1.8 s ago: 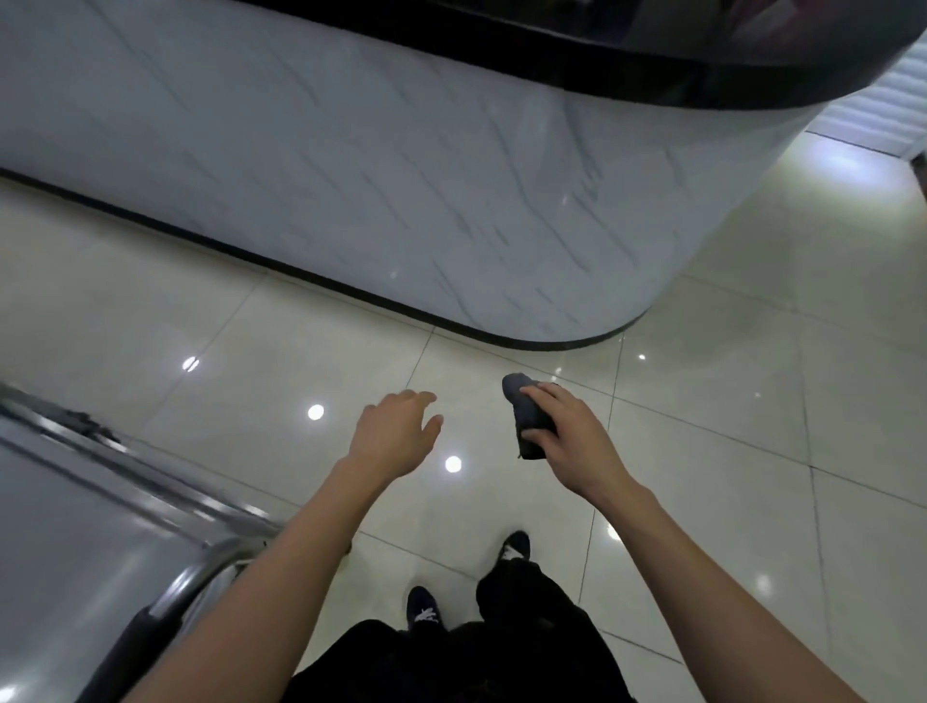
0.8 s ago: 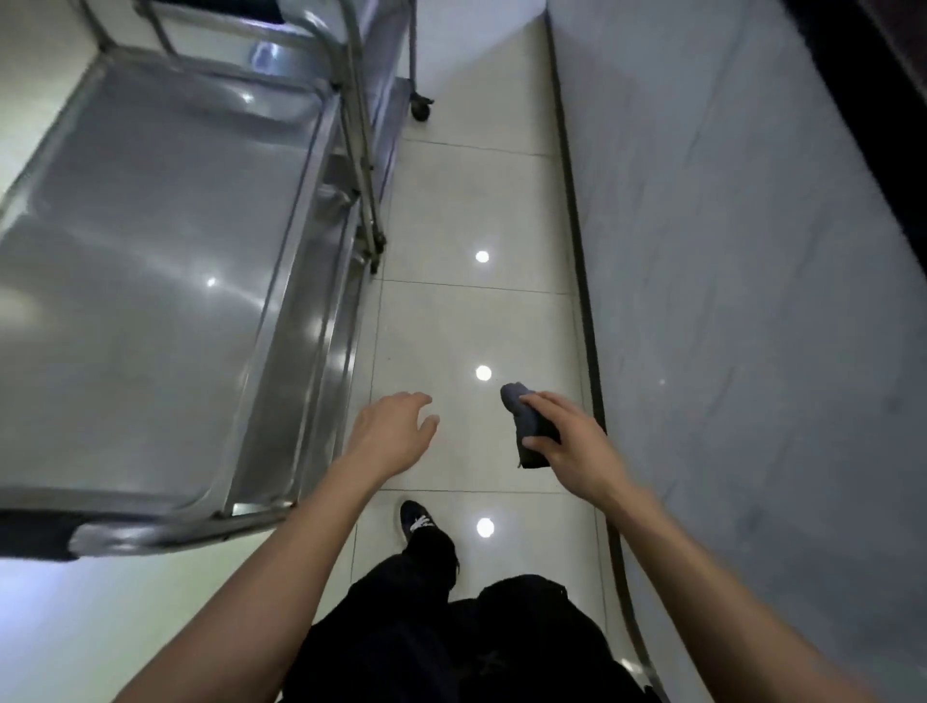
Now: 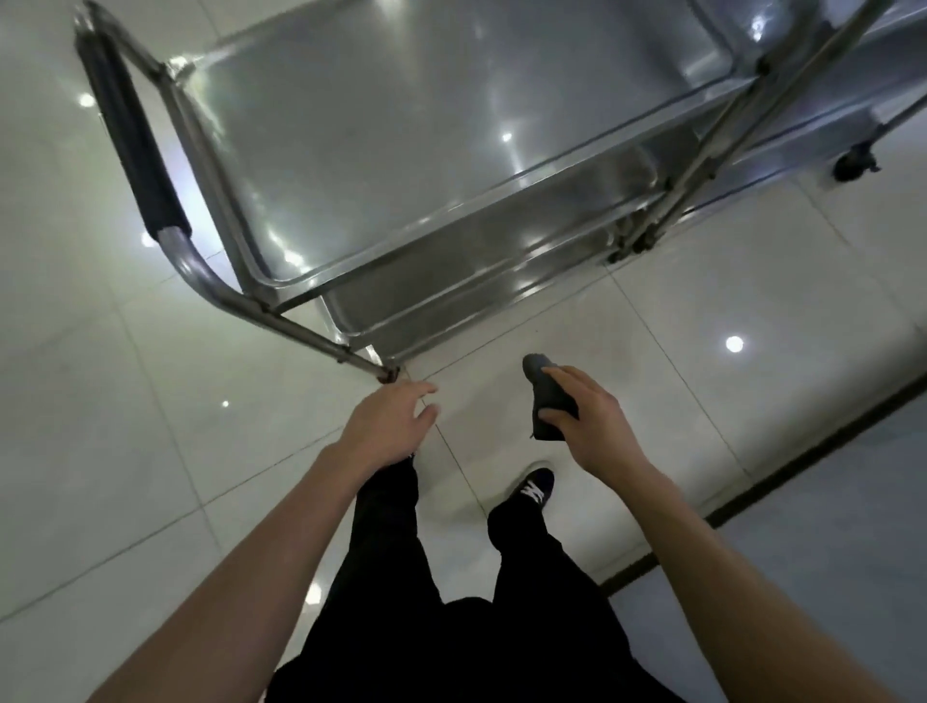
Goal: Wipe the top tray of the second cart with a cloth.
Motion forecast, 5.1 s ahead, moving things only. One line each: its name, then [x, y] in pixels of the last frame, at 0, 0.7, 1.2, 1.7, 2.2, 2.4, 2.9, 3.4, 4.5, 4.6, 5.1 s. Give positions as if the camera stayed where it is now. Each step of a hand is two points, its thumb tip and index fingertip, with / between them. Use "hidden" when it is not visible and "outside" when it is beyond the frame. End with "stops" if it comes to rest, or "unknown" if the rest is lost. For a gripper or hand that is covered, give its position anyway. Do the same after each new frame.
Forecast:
dark grey folded cloth: [549, 397] [495, 389] [451, 313] [423, 293] [425, 284] [426, 291] [425, 300] [414, 290] [354, 303] [366, 300] [465, 262]
left hand: [436, 403]/[436, 385] [400, 416]/[396, 396] [394, 350]/[388, 330] [383, 340]/[380, 330] [377, 347]/[374, 337] [386, 346]/[381, 339] [380, 353]/[373, 340] [373, 353]/[367, 341] [371, 361]/[364, 346] [373, 361]/[364, 348] [451, 317]/[444, 307]
right hand: [547, 413]/[544, 372] [495, 400]/[485, 367] [448, 319]/[448, 291] [427, 304]/[421, 278] [425, 292]/[418, 265] [427, 296]/[418, 271] [420, 300]/[412, 281] [407, 289]/[399, 274] [346, 315]/[329, 298] [357, 311]/[341, 294] [454, 268]/[444, 247]

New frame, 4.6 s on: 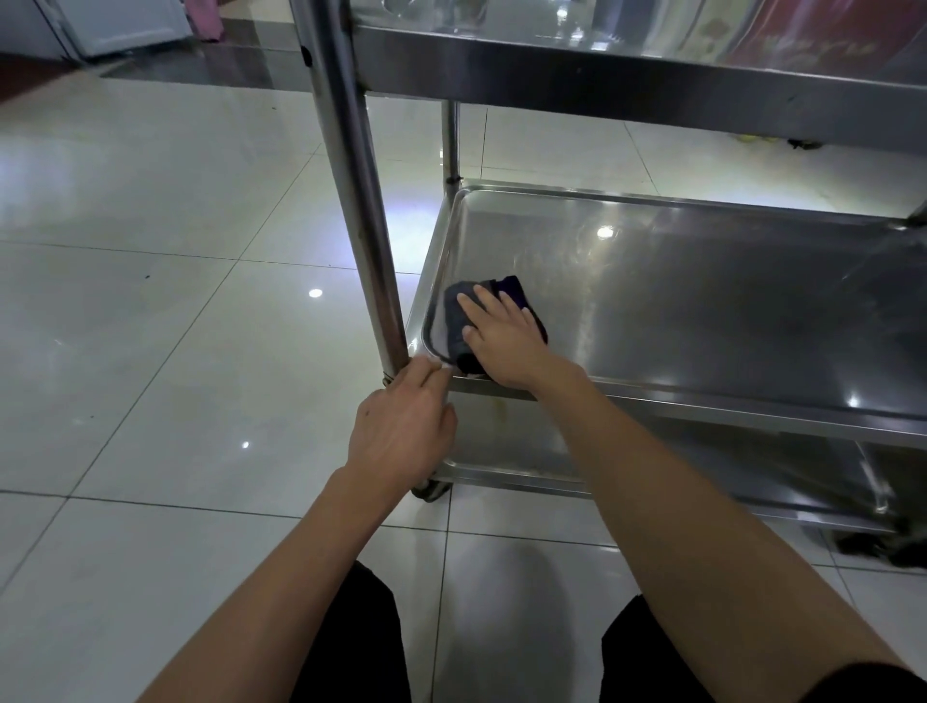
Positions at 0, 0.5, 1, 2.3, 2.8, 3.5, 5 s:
dark grey folded cloth: [491, 323] [675, 361] [794, 378] [488, 317] [457, 323] [704, 350] [551, 297]
left hand: [442, 404]/[444, 376] [624, 416]/[614, 396] [629, 419]/[625, 396] [455, 385]/[446, 383] [408, 390]/[400, 391] [572, 383]/[556, 378] [464, 374]/[441, 353]
right hand: [469, 327]/[463, 295] [654, 357]/[650, 324] [772, 370]/[771, 336] [464, 320]/[459, 288] [432, 323]/[428, 292] [683, 339]/[680, 308] [531, 294]/[527, 266]

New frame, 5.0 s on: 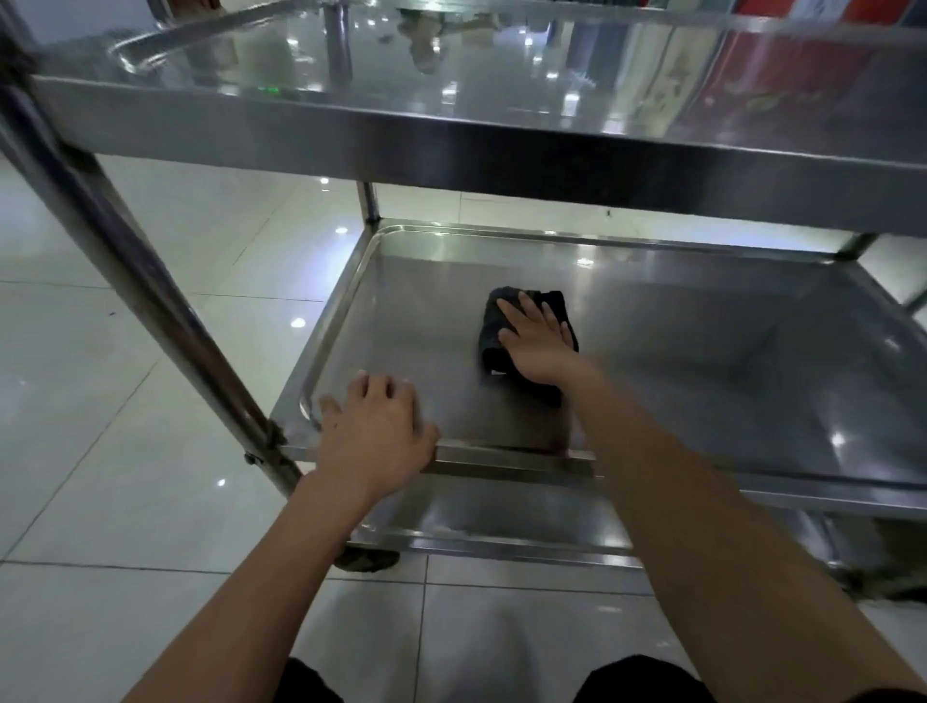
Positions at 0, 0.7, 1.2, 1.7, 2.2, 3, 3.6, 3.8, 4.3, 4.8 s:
dark grey folded cloth: [526, 333] [661, 433] [652, 430] [650, 430] [821, 444] outside [774, 413] [667, 385] [735, 389] outside
left hand: [432, 421]/[409, 397] [589, 474]/[574, 449] [577, 468]/[566, 445] [582, 461]/[556, 447] [744, 466]/[722, 462] [851, 464]/[821, 453] [658, 447]/[649, 446] [641, 452]/[627, 446] [703, 450]/[685, 436] [801, 452]/[778, 448]
right hand: [504, 331]/[500, 301] [643, 430]/[637, 391] [635, 430]/[632, 391] [629, 428]/[626, 390] [807, 445]/[785, 408] outside [751, 407]/[736, 368] [646, 388]/[631, 351] [717, 385]/[700, 351] outside

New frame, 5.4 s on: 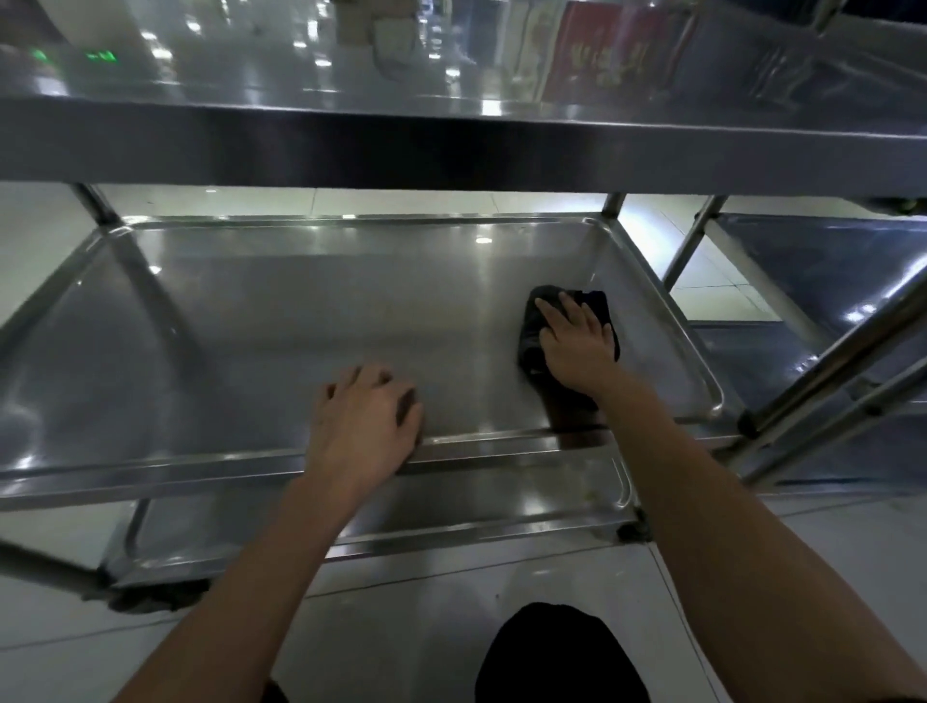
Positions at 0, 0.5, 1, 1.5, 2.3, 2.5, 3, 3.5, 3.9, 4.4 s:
dark grey folded cloth: [568, 332] [356, 315] [507, 312] [632, 309] [628, 426] [623, 428] [611, 410] [560, 420] [447, 521] [378, 512]
left hand: [414, 405]/[409, 395] [373, 412]/[376, 383] [433, 391]/[422, 382] [582, 432]/[523, 386] [572, 434]/[520, 385] [524, 454]/[502, 421] [479, 437]/[488, 416] [479, 427]/[476, 394] [346, 498]/[358, 473] [245, 578]/[253, 547]
right hand: [544, 331]/[540, 301] [329, 318]/[317, 294] [485, 312]/[478, 286] [611, 302]/[605, 280] [609, 430]/[602, 390] [594, 441]/[602, 392] [562, 440]/[588, 386] [532, 460]/[537, 403] [435, 568]/[427, 510] [363, 537]/[363, 494]

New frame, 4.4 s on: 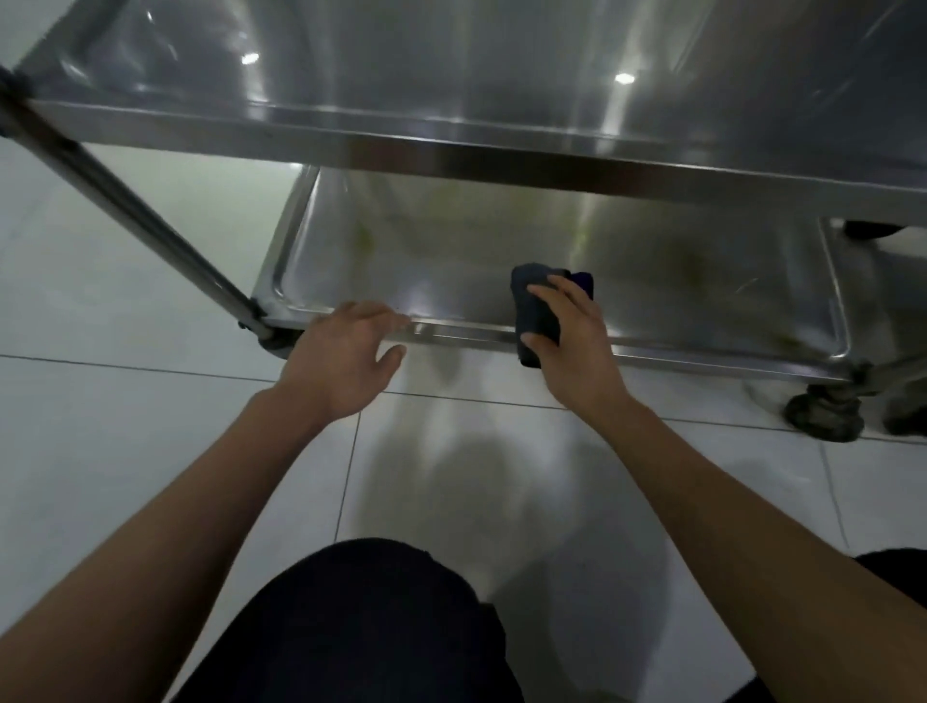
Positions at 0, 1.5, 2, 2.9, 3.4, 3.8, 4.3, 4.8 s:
dark grey folded cloth: [549, 312] [388, 280] [308, 263] [597, 301] [602, 308] [580, 300] [437, 254] [320, 244]
left hand: [400, 345]/[407, 316] [303, 354]/[300, 320] [300, 363]/[296, 320] [478, 350]/[470, 323] [479, 355]/[473, 326] [396, 335]/[400, 327] [370, 343]/[367, 321] [363, 349]/[366, 316]
right hand: [528, 337]/[533, 288] [368, 293]/[368, 265] [291, 280]/[286, 249] [582, 310]/[585, 281] [590, 317]/[591, 289] [566, 308]/[566, 279] [416, 263]/[415, 236] [300, 254]/[291, 230]

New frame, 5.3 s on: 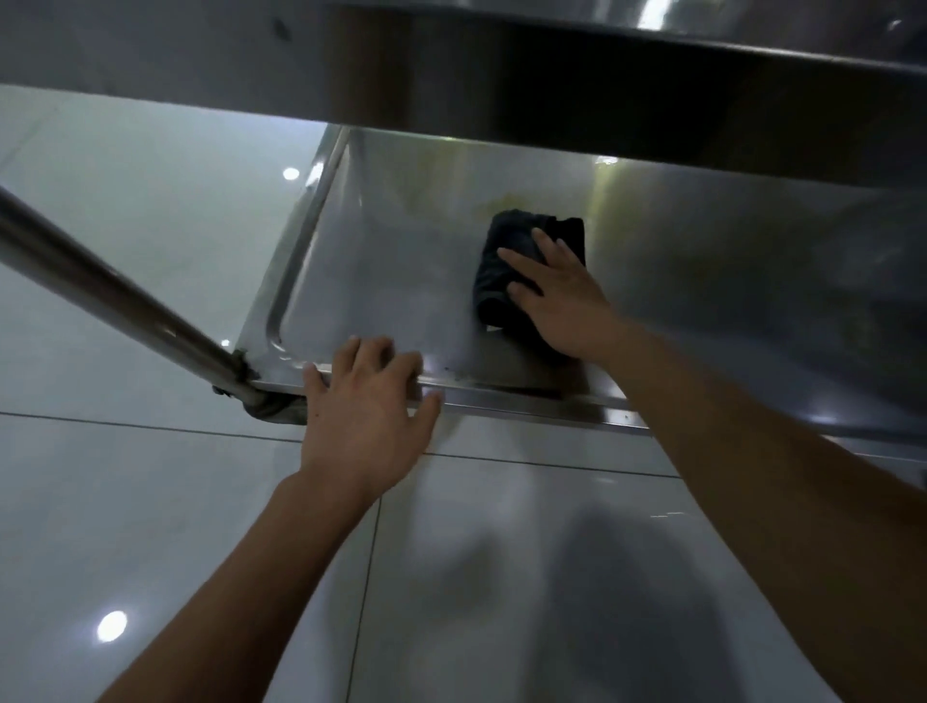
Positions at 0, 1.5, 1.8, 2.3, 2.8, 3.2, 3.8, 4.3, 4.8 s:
dark grey folded cloth: [529, 270] [846, 369] outside outside [781, 311] [679, 277] [914, 318] outside [862, 307]
left hand: [438, 391]/[421, 370] [796, 438]/[767, 416] [850, 460]/[820, 429] [851, 460]/[834, 429] [653, 398]/[649, 372] [663, 395]/[648, 362] [830, 415]/[816, 394] [852, 410]/[834, 387] [719, 394]/[711, 371]
right hand: [510, 283]/[501, 247] [836, 383]/[819, 342] outside outside [758, 315]/[750, 277] [661, 284]/[648, 248] [900, 320]/[891, 283] outside [843, 307]/[837, 269]

